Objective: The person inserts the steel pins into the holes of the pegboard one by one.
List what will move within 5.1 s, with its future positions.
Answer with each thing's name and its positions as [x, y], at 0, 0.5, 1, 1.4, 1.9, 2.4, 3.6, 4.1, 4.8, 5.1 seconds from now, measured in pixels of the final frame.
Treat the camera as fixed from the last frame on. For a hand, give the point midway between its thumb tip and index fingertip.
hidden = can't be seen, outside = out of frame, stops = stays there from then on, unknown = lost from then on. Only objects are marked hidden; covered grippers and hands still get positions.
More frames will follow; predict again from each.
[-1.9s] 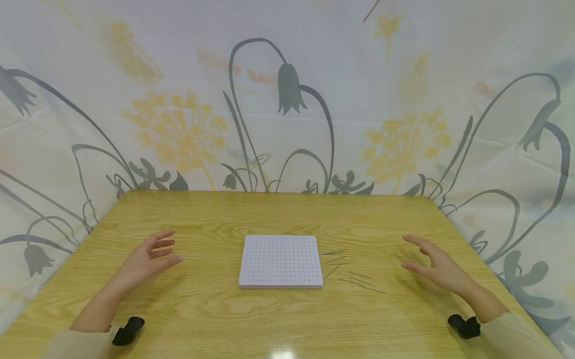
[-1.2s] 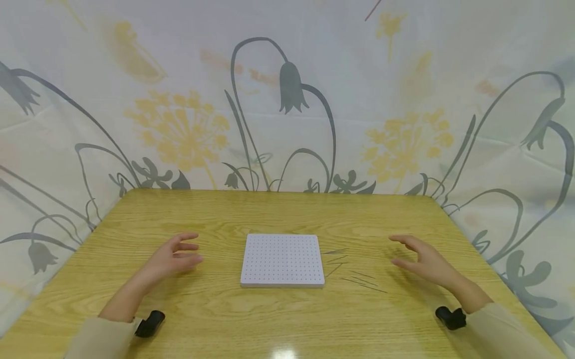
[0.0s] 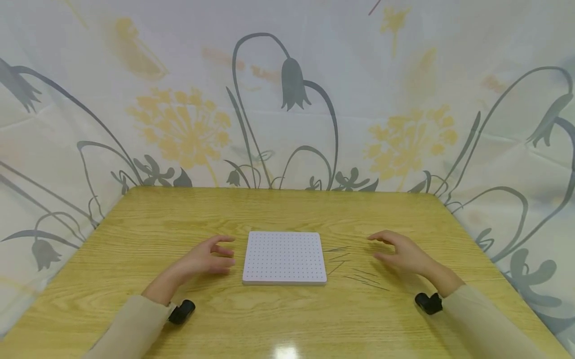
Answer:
thin steel pin: [340, 248] [340, 248] [340, 248] [340, 248] [340, 248] [338, 249] [335, 245] [329, 245] [313, 252] [306, 252]
left hand: [239, 249] [248, 251] [253, 255] stops
right hand: [372, 246] [363, 247] [353, 247] [350, 244] [344, 247] [343, 247] [339, 243] [331, 247] [313, 255] [308, 254]

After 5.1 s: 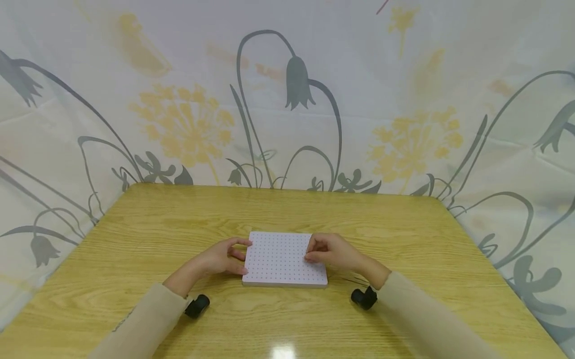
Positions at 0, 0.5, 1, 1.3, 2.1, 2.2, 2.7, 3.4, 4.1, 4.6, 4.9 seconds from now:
thin steel pin: [335, 252] [335, 252] [335, 252] [335, 252] [335, 252] [335, 252] [335, 252] [333, 250] [334, 242] [330, 244] [322, 247]
right hand: [309, 256] [306, 257] [307, 260] [317, 259] [335, 247] [335, 245] [333, 246] [334, 248] [336, 240] [331, 243] [325, 246]

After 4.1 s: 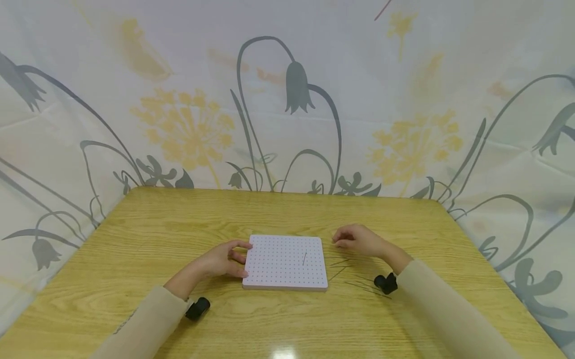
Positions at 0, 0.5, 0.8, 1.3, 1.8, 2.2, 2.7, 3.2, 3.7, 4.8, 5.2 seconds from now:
thin steel pin: [334, 244] [330, 247] [322, 250] [315, 255] [310, 256] stops
right hand: [336, 243] [331, 246] [325, 249] [317, 256] [312, 256] [311, 260] [315, 261] [327, 257] [335, 254] stops

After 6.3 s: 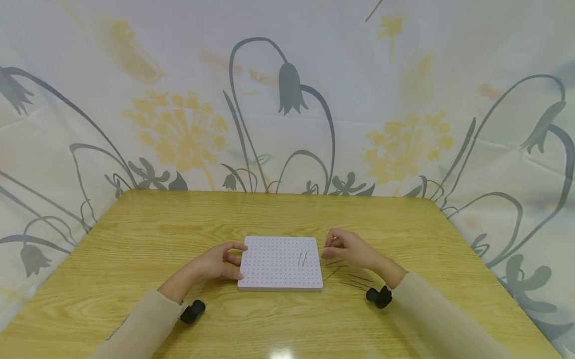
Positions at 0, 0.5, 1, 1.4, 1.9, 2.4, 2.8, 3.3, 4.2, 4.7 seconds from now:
thin steel pin: [324, 251] [315, 255] [310, 257] stops
thin steel pin: [334, 262] [334, 262] [334, 262] [334, 262] [334, 262] [334, 262] [334, 262] [334, 262] [335, 262] [335, 251]
right hand: [327, 250] [318, 256] [313, 258] [309, 262] [312, 262] [323, 259] [332, 258] [338, 260] [338, 260] [336, 252]

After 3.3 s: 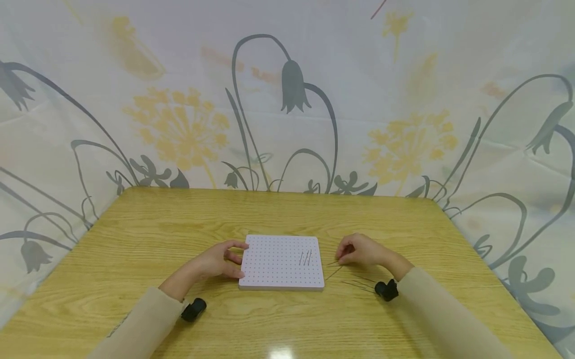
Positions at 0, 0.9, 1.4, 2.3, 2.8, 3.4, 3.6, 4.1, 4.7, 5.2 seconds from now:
thin steel pin: [336, 262] [336, 261] [336, 250] [319, 254] [317, 256] stops
right hand: [340, 259] [339, 260] [338, 251] [323, 253] [319, 257] [315, 263] [316, 263] [325, 262] [339, 265] [337, 265]

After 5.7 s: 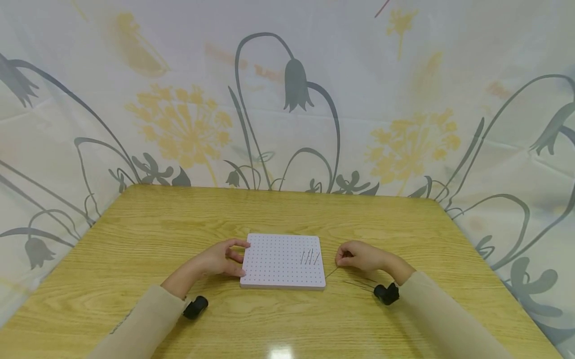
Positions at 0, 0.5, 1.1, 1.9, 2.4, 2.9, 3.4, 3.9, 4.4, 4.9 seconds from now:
thin steel pin: [338, 262] [338, 255] [333, 252] [322, 255] [320, 257] stops
right hand: [340, 262] [340, 255] [335, 253] [324, 256] [321, 260] [322, 263] [330, 267] [334, 273] [339, 272] [341, 271]

